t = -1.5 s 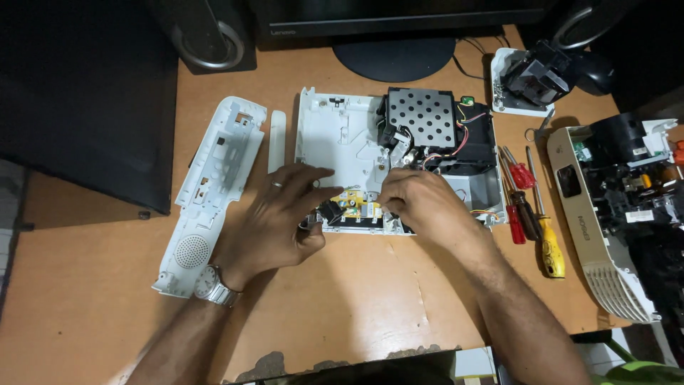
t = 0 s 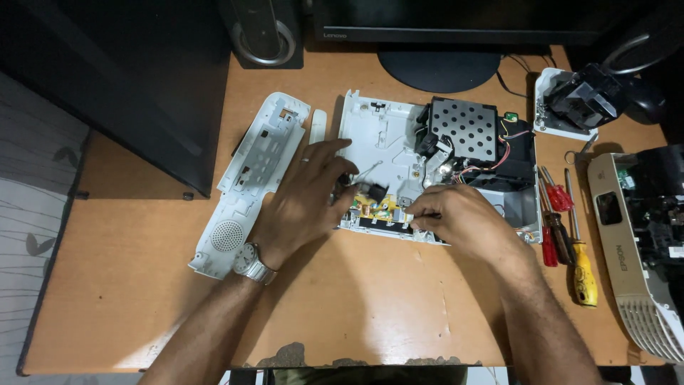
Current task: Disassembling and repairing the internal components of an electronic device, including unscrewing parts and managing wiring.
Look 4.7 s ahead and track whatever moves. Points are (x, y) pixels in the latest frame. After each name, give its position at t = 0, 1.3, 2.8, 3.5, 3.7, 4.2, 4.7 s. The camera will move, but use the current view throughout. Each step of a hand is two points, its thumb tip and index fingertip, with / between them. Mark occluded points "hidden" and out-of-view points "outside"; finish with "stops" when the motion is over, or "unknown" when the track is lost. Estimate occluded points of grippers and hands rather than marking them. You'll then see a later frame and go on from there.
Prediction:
black power socket with wires: (374, 192) (377, 188) (374, 198) (375, 200) (378, 200) (355, 176) (334, 189)
left hand: (361, 184)/(355, 170) (349, 181)/(344, 166) (362, 197)/(367, 180) (362, 181)/(376, 182) (381, 214)/(381, 196) (348, 172)/(370, 165) (332, 182)/(357, 174)
right hand: (416, 222)/(412, 221) (412, 221)/(415, 227) (461, 172)/(457, 165) (537, 159)/(535, 152) (545, 160)/(540, 153) (534, 169)/(530, 164) (417, 199)/(406, 188)

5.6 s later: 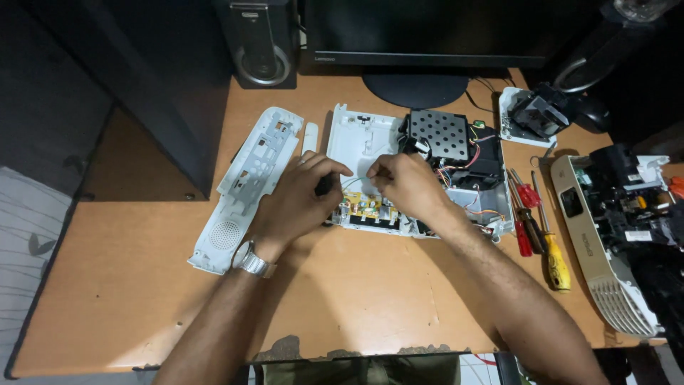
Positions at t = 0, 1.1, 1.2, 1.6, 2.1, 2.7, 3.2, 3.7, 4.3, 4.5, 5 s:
yellow-handled screwdriver: (549, 236) (549, 236) (549, 236) (549, 236) (549, 236) (549, 236) (549, 236) (549, 236) (549, 236) (549, 236) (567, 230)
left hand: (336, 188)/(348, 179) (358, 194)/(359, 193) (359, 194)/(358, 197) (359, 197)/(354, 199) (363, 195)/(356, 199) (367, 199)/(358, 200) (366, 195)/(359, 202) (366, 193)/(359, 198) (363, 194)/(358, 196) (360, 199)/(357, 199) (367, 194)/(361, 197)
right hand: (375, 182)/(372, 177) (412, 182)/(403, 174) (485, 150)/(476, 138) (543, 148)/(542, 139) (511, 135)/(512, 128) (531, 142)/(527, 132) (528, 181)/(530, 174) (542, 166)/(541, 161) (540, 174)/(551, 175) (537, 174)/(550, 175) (584, 166)/(592, 163)

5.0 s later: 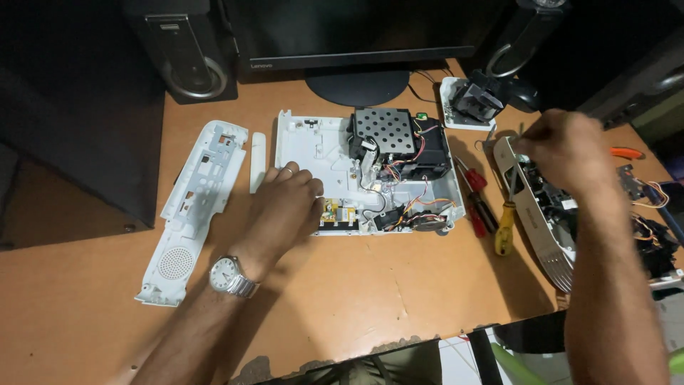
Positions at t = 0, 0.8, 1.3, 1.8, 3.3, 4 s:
yellow-handled screwdriver: (509, 207) (394, 250) (406, 256) (408, 252) (410, 250) (425, 172)
left hand: (319, 199)/(314, 202) (399, 233)/(404, 232) (406, 254)/(406, 253) (407, 256)/(405, 256) (375, 219)/(371, 232) (310, 203)/(312, 210)
right hand: (515, 146)/(522, 142) (423, 167)/(430, 163) (438, 188)/(440, 180) (437, 192)/(437, 185) (393, 198)/(384, 191) (372, 177)/(361, 171)

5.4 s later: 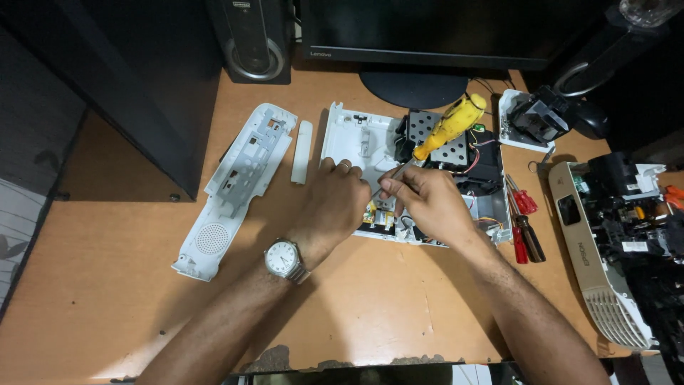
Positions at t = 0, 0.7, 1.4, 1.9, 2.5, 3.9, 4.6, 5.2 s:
yellow-handled screwdriver: (421, 153) (409, 159) (391, 157) (387, 157) (399, 166) (391, 162) (391, 167) (395, 160)
left hand: (360, 195)/(356, 201) (356, 194)/(352, 204) (352, 204)/(351, 203) (398, 170)/(391, 160) (401, 181)/(408, 164) (345, 186)/(348, 187) (349, 186)/(353, 186) (345, 189)/(347, 191)
right hand: (390, 182)/(383, 184) (381, 185)/(377, 185) (374, 187)/(380, 191) (380, 191)/(389, 197) (410, 148)/(412, 137) (379, 130)/(412, 130) (377, 145)/(425, 136) (395, 148)/(401, 128)

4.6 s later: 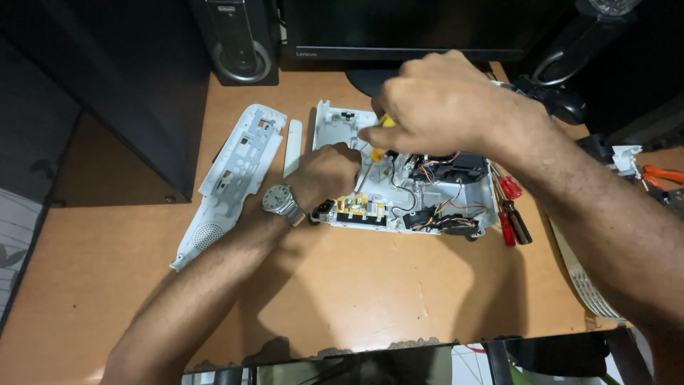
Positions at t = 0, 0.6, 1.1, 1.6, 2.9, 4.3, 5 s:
yellow-handled screwdriver: (377, 154) (381, 147) (379, 149) (371, 152) (371, 156) (375, 154) (566, 138)
left hand: (341, 178)/(345, 179) (337, 181)/(339, 183) (341, 184)/(339, 184) (343, 180)/(346, 181) (349, 179)/(356, 174) (339, 182)/(348, 187) (350, 159)/(370, 157)
right hand: (363, 133)/(408, 123) (380, 136)/(386, 117) (358, 141)/(396, 114) (380, 146)/(374, 111) (379, 160)/(370, 143) (388, 154)/(380, 123) (568, 178)/(587, 150)

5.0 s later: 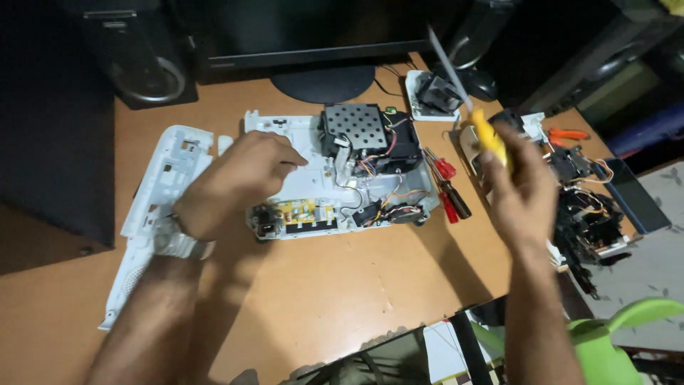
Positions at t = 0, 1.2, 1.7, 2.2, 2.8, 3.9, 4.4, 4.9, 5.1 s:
yellow-handled screwdriver: (478, 118) (436, 209) (435, 211) (435, 210) stops
left hand: (284, 167)/(305, 163) (294, 196)/(300, 196) (256, 178)/(278, 185) (255, 187)/(262, 202) (262, 200)/(273, 209) (283, 196)/(297, 194) (299, 195)/(323, 177) (305, 194)/(322, 177) (305, 198)/(329, 176)
right hand: (486, 154)/(497, 126) (431, 215)/(436, 197) stops

